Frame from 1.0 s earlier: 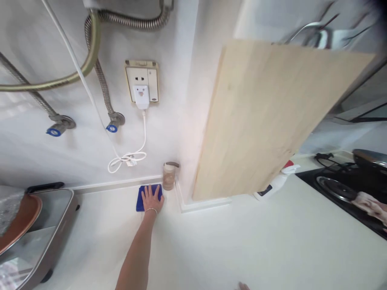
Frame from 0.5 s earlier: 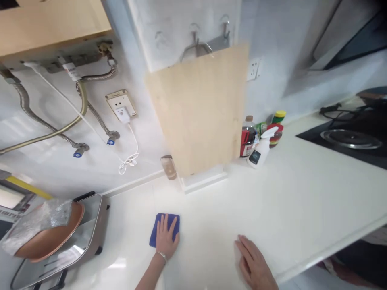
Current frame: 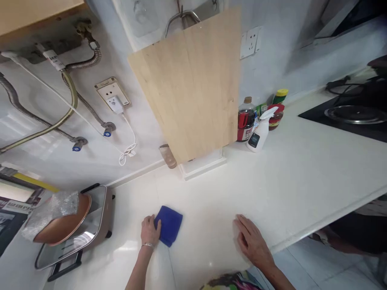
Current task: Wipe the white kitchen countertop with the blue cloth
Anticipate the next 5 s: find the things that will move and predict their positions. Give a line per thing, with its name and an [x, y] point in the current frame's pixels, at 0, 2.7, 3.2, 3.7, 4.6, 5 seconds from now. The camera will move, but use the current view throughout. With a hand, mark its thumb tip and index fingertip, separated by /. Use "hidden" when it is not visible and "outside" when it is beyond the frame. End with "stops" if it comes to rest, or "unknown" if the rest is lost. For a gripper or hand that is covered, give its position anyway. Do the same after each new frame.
blue cloth: [169, 225] [156, 178] [167, 195] [212, 223] stops
left hand: [158, 220]/[155, 215] [166, 176]/[160, 170] [178, 195]/[172, 185] [225, 235]/[220, 212] [205, 230]/[204, 216] [203, 226]/[195, 208]

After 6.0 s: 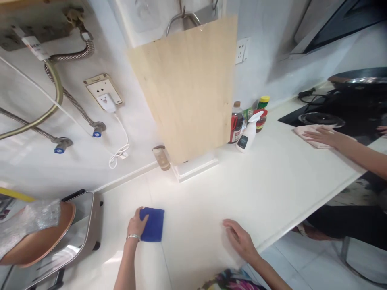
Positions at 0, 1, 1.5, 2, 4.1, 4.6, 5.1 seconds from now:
blue cloth: [151, 225] [145, 194] [147, 182] [149, 193] hidden [113, 206] [113, 238]
left hand: [147, 215]/[143, 209] [158, 191]/[152, 184] [156, 181]/[152, 173] [157, 196]/[155, 186] unknown

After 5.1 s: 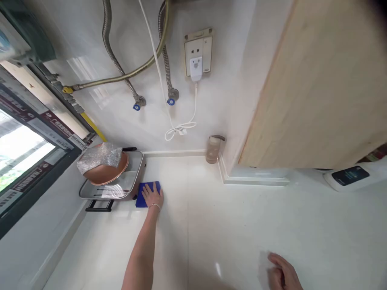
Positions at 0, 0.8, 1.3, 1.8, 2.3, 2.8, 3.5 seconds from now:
blue cloth: [148, 194] [119, 220] [116, 212] [114, 205] [149, 229] [221, 214] [244, 220]
left hand: [160, 190]/[153, 183] [132, 210]/[125, 205] unknown
right hand: [273, 271]/[272, 258] [273, 272]/[271, 258] [273, 267]/[270, 255] [274, 265]/[270, 254] [275, 266]/[270, 253] [278, 263]/[271, 253] [258, 222]/[262, 213]

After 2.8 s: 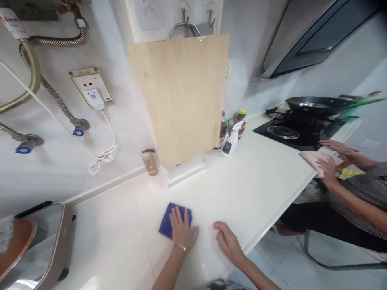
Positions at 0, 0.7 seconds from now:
blue cloth: [175, 222] [193, 215]
left hand: [196, 227]/[186, 210] [159, 225]/[153, 216]
right hand: [220, 232]/[215, 227] [201, 209]/[202, 200]

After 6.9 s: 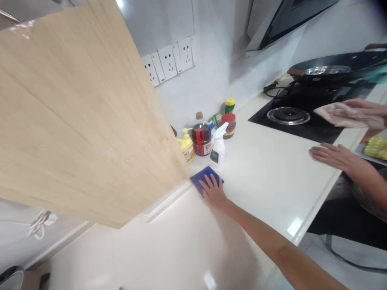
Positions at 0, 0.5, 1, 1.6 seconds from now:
blue cloth: [207, 181] [197, 170] [205, 197] [169, 279]
right hand: [203, 192]/[200, 181] [190, 178]/[188, 171] [199, 209]/[198, 196] outside/[161, 283]

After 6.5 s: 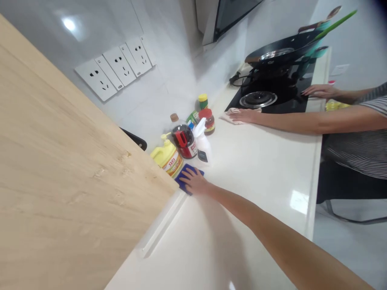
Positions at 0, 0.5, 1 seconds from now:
blue cloth: [189, 178] [197, 183] [227, 236]
right hand: [185, 186]/[180, 179] [192, 191]/[187, 181] [221, 247]/[213, 228]

